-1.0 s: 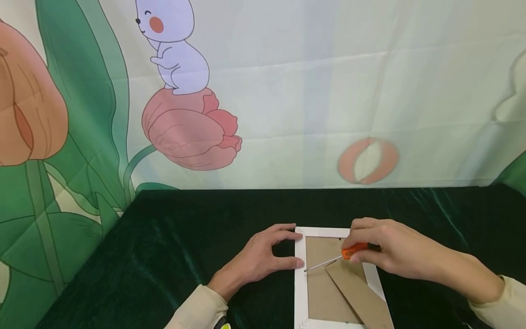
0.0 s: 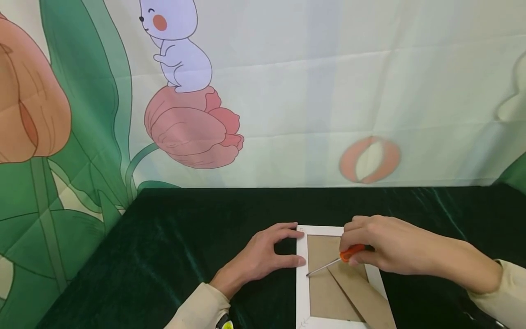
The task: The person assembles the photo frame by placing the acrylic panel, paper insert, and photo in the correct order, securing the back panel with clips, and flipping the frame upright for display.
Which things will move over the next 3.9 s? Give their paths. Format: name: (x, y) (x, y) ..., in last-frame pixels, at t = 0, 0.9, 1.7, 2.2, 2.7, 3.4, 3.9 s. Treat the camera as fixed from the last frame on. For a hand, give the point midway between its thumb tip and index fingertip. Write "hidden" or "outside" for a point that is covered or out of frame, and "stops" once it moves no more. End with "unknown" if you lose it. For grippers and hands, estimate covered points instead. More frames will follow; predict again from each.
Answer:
orange-handled screwdriver: (343, 257) (348, 264) (352, 267) (353, 268) (353, 269) (362, 271) (379, 282)
right hand: (340, 255) (344, 262) (349, 267) (352, 268) (351, 268) (358, 267) (373, 275)

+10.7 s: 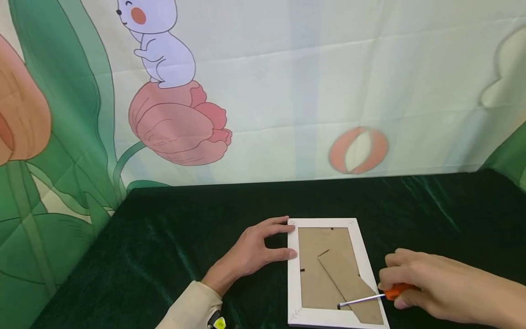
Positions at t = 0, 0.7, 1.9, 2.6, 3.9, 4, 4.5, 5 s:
orange-handled screwdriver: (385, 294) (385, 292) (367, 261) (358, 221) (360, 182) (362, 184) (368, 192) (369, 198)
right hand: (381, 293) (381, 289) (361, 258) (354, 220) (355, 184) (357, 185) (363, 191) (365, 195)

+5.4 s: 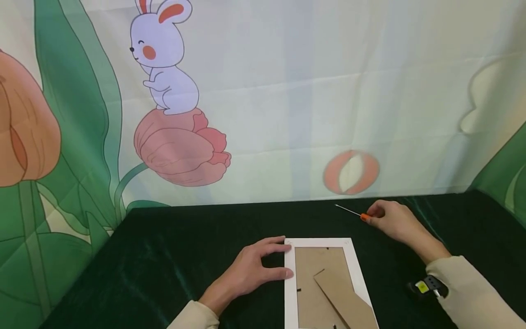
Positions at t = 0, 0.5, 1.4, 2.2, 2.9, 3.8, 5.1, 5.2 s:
white photo frame: (325, 288) (325, 288) (325, 288) (325, 287) (321, 274) (323, 270) (331, 266) (332, 266)
left hand: (290, 249) (289, 250) (281, 250) (287, 256) (284, 241) (289, 230) (299, 224) (301, 225)
right hand: (359, 214) (354, 207) (347, 235) (347, 256) (342, 246) (333, 232) (314, 235) (315, 234)

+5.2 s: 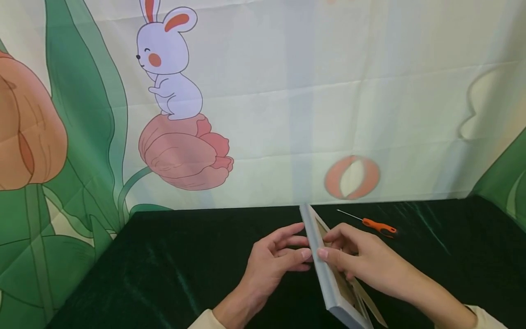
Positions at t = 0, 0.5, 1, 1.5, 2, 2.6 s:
white photo frame: (333, 271) (341, 269) (348, 267) (362, 264) (370, 265) (358, 257)
left hand: (302, 230) (316, 251) (329, 276) (331, 277) (331, 278) (314, 255)
right hand: (316, 239) (326, 233) (335, 230) (345, 223) (360, 223) (356, 213)

